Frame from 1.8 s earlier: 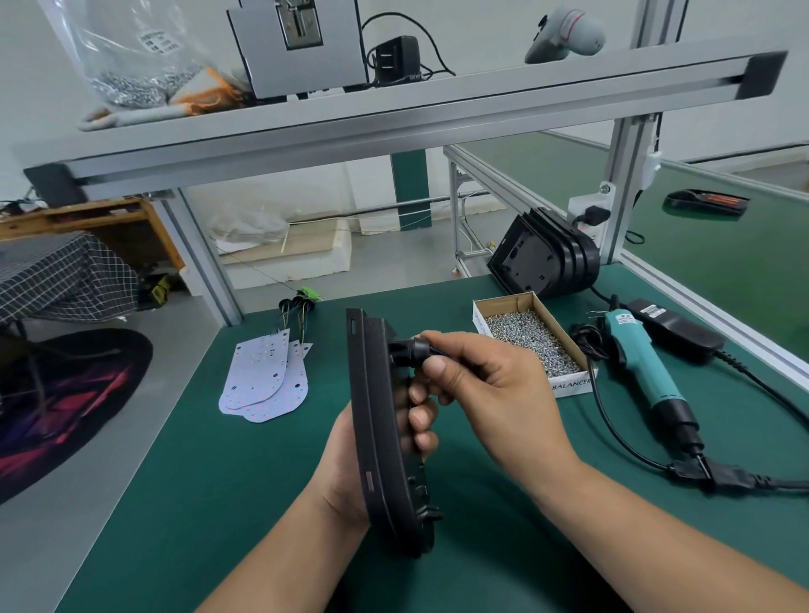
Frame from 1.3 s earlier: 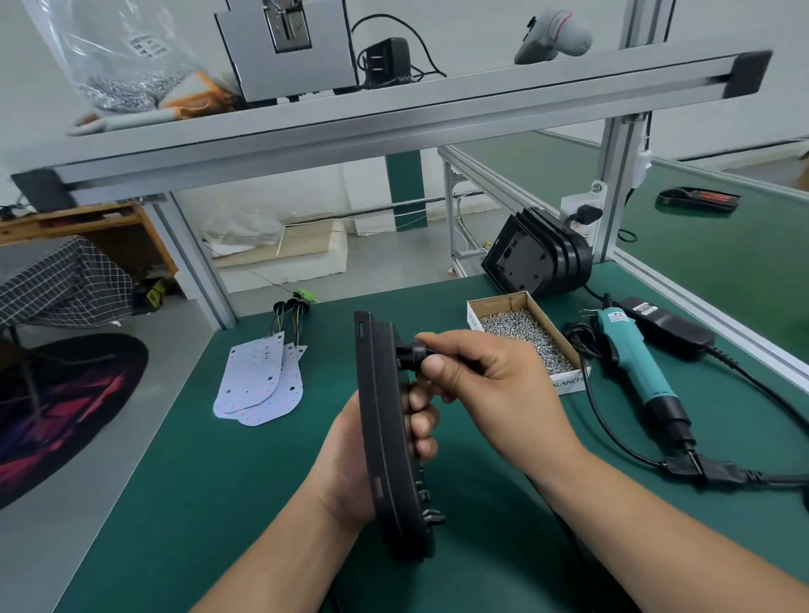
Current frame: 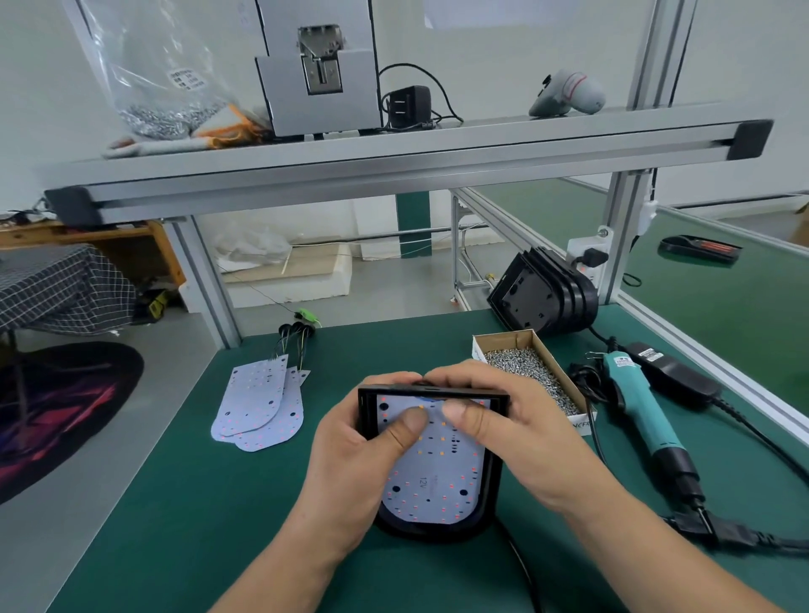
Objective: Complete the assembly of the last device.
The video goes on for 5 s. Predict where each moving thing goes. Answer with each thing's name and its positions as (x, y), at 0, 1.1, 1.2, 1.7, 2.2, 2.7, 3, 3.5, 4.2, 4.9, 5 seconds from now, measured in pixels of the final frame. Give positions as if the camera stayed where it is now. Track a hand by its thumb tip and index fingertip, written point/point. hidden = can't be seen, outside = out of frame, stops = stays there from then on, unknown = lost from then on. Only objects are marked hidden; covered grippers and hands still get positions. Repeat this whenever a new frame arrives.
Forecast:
black lamp housing with white LED board and cable: (432, 460) (434, 481) (435, 482) (392, 441) (379, 424) (411, 484) (428, 514) (420, 512) (420, 535) stops
teal electric screwdriver: (647, 417) (647, 417) (647, 417) (647, 417) (647, 417) (647, 417) (647, 417) (651, 417) (658, 370) (645, 369) (646, 369)
left hand: (423, 410)/(412, 378) (419, 408)/(439, 399) (417, 410)/(434, 401) (371, 394)/(381, 391) (356, 386)/(372, 390) (395, 435)/(376, 411) (413, 453)/(392, 409) (397, 428)/(381, 401) (516, 383)/(521, 389) (532, 394)/(547, 401) (534, 391)/(545, 398)
right hand: (448, 405)/(432, 381) (443, 414)/(421, 411) (447, 411)/(425, 410) (456, 522)/(472, 507) (441, 582)/(436, 565) (482, 503)/(485, 491) (517, 430)/(508, 432) (627, 436)/(659, 430) (626, 362)/(620, 358) (611, 364)/(609, 356) (612, 364)/(610, 355)

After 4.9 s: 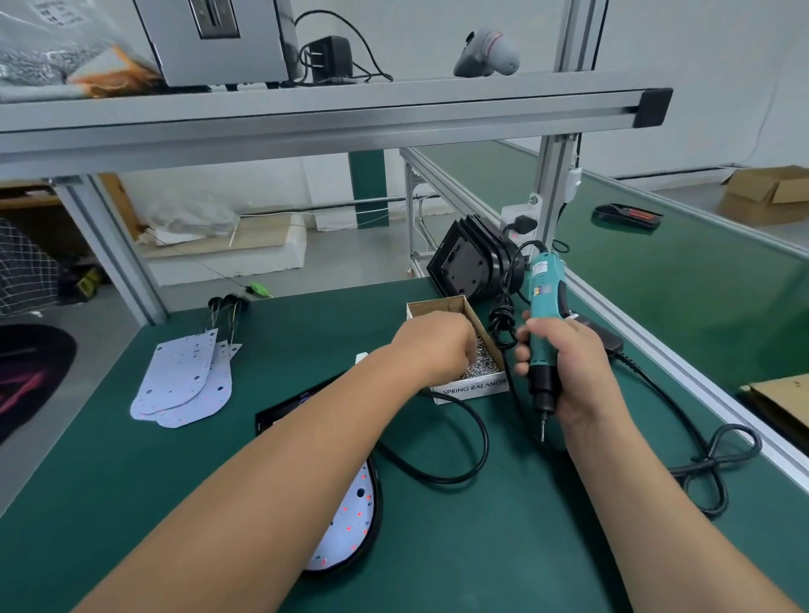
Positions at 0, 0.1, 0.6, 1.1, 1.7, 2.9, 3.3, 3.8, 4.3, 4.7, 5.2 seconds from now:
black lamp housing with white LED board and cable: (346, 503) (346, 503) (346, 503) (346, 503) (346, 503) (346, 503) (346, 503) (346, 503) (346, 503) (346, 503) (331, 473)
teal electric screwdriver: (545, 329) (545, 328) (537, 330) (537, 330) (537, 332) (440, 328) (444, 327) (437, 333) (426, 335) (430, 349) (397, 367)
left hand: (456, 357)/(470, 363) (457, 354)/(469, 361) (444, 358)/(453, 370) (458, 359)/(458, 365) (378, 311)/(371, 316) (315, 418)/(326, 409) (327, 431)/(338, 417) (342, 445)/(353, 428) (341, 438)/(343, 421) (335, 432)/(347, 420) (324, 432)/(293, 405)
right hand: (522, 325)/(522, 318) (523, 326)/(523, 318) (518, 330)/(517, 319) (519, 330)/(518, 318) (521, 322)/(518, 316) (474, 287)/(442, 279) (483, 281)/(460, 290) (478, 283)/(456, 293) (468, 285)/(447, 299) (473, 291)/(447, 312) (434, 303)/(414, 324)

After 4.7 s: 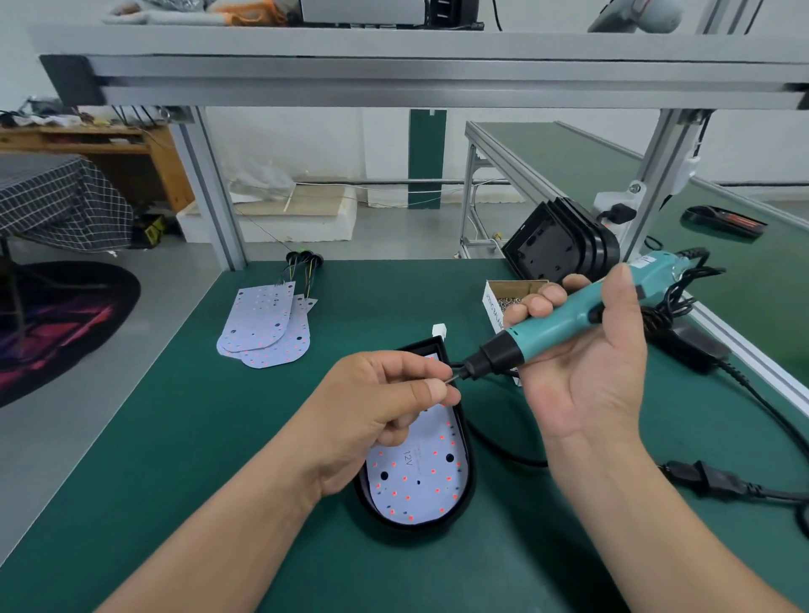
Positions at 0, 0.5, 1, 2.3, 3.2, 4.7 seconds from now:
black lamp housing with white LED board and cable: (415, 452) (411, 435) (418, 439) (415, 438) (431, 463) (431, 463)
teal electric screwdriver: (575, 316) (552, 324) (509, 335) (558, 294) (571, 323) (608, 314)
left hand: (437, 392)/(446, 382) (414, 392)/(379, 361) (425, 399)/(384, 373) (405, 374)/(375, 349) (418, 379)/(441, 380) (466, 425)/(468, 408)
right hand: (607, 266)/(569, 285) (565, 272)/(537, 292) (490, 307)/(475, 319) (554, 278)/(513, 263) (586, 271)/(559, 292) (591, 272)/(587, 281)

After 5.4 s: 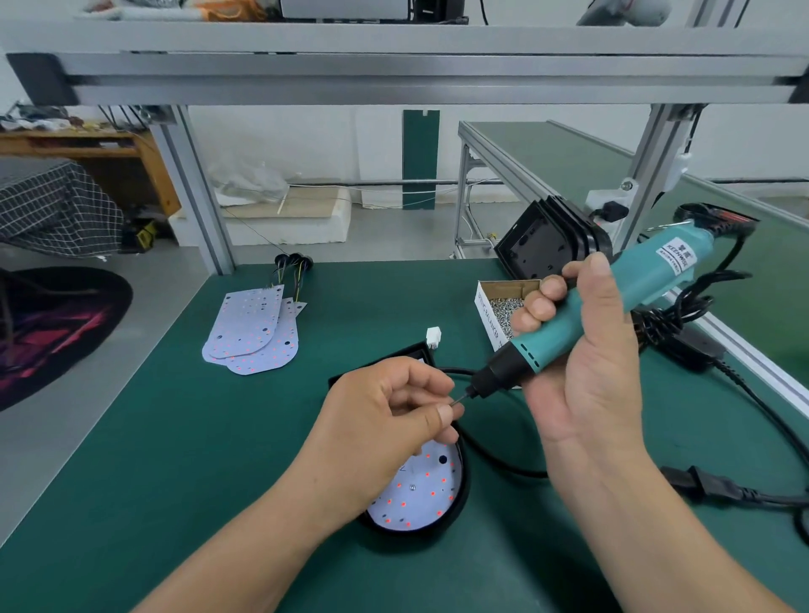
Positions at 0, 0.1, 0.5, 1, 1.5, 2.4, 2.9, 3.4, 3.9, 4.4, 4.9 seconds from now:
black lamp housing with white LED board and cable: (417, 478) (417, 478) (417, 478) (420, 469) (422, 475) (425, 475) (429, 473) (442, 459) (437, 464) stops
teal electric screwdriver: (592, 307) (589, 313) (586, 320) (594, 307) (569, 304) (537, 298) (521, 292) (621, 301) (655, 322) stops
left hand: (444, 412)/(443, 395) (438, 412)/(444, 393) (421, 378)/(429, 358) (415, 394)/(404, 393) (415, 398)/(404, 401) (429, 390)/(388, 392) (433, 393)/(387, 390) (445, 380)/(419, 387) (466, 304)/(472, 314) (534, 355)/(532, 354) (552, 350)/(540, 351)
right hand: (583, 260)/(569, 280) (585, 260)/(566, 279) (588, 265)/(572, 285) (576, 267)/(569, 274) (531, 274)/(537, 288) (489, 277)/(494, 291) (465, 297)/(477, 305) (611, 253)/(596, 277) (655, 273)/(631, 291) (650, 276)/(633, 293) (657, 276)/(640, 292)

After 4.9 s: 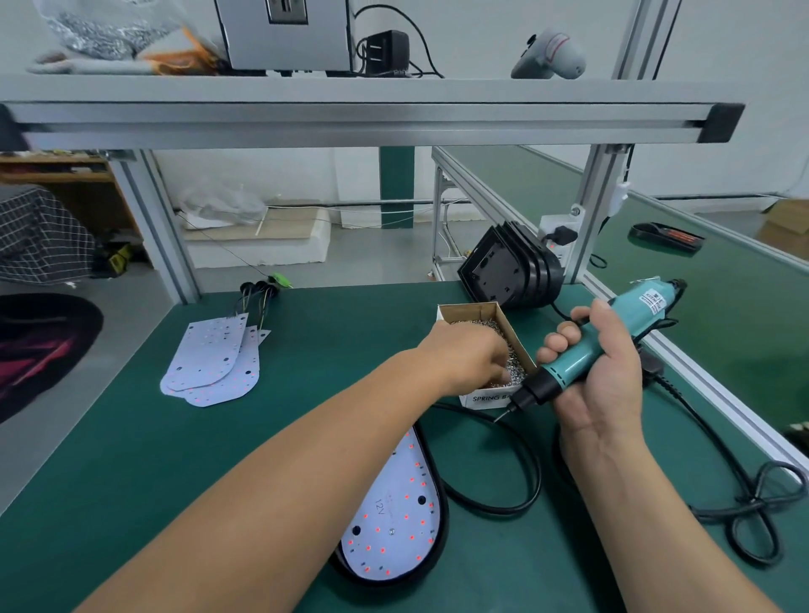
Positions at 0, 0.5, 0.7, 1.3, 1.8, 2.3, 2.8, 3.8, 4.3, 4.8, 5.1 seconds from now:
black lamp housing with white LED board and cable: (394, 503) (394, 503) (394, 503) (394, 503) (394, 503) (394, 503) (394, 503) (384, 483) (401, 499) stops
teal electric screwdriver: (594, 343) (586, 338) (563, 336) (510, 335) (506, 334) (504, 332) (504, 332) (492, 340) (465, 339) (439, 345) (413, 340)
left hand: (505, 371)/(494, 372) (406, 350)/(404, 347) (359, 390)/(349, 389) (372, 425)/(381, 409) (376, 436)/(382, 423) (375, 430)/(378, 416) (378, 432)/(380, 421) (327, 397)/(329, 411) (353, 430)/(338, 446) stops
right hand: (589, 301)/(575, 316) (580, 300)/(568, 311) (562, 292)/(548, 305) (508, 286)/(496, 304) (495, 291)/(484, 306) (494, 288)/(482, 306) (491, 292)/(481, 307) (484, 294)/(474, 314) (438, 306)/(439, 323) (403, 318)/(409, 335) (369, 330)/(373, 333)

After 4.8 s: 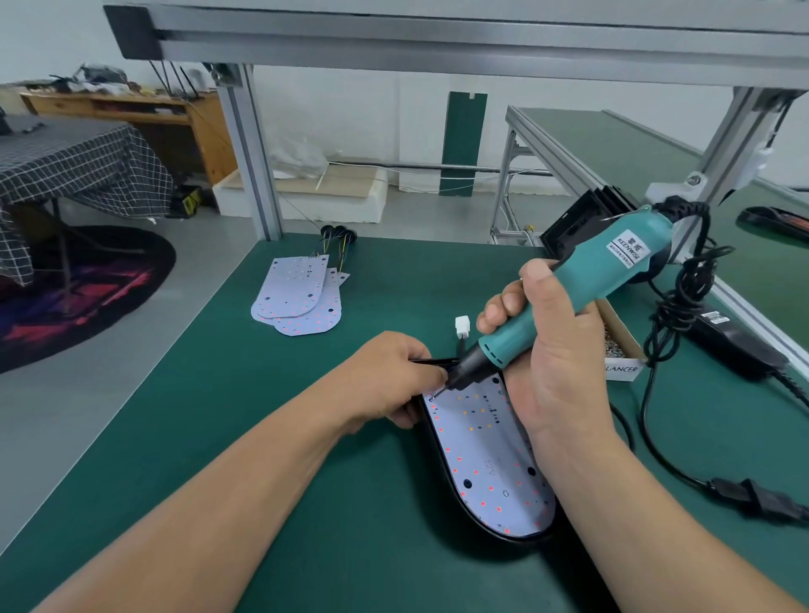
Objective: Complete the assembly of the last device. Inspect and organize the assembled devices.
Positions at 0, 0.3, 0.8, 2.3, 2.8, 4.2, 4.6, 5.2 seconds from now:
black lamp housing with white LED board and cable: (484, 451) (484, 453) (485, 454) (451, 426) (468, 405) outside hidden hidden
teal electric screwdriver: (564, 296) (550, 282) (533, 276) (698, 383) stops
left hand: (435, 379)/(430, 387) (438, 382)/(429, 389) (439, 381)/(430, 389) (420, 366)/(412, 371) (432, 354)/(421, 362) (415, 315)/(434, 353) unknown
right hand: (521, 264)/(527, 282) (499, 267)/(494, 274) (481, 283)/(466, 278) (507, 416)/(508, 345) (522, 397)/(531, 400) outside unknown

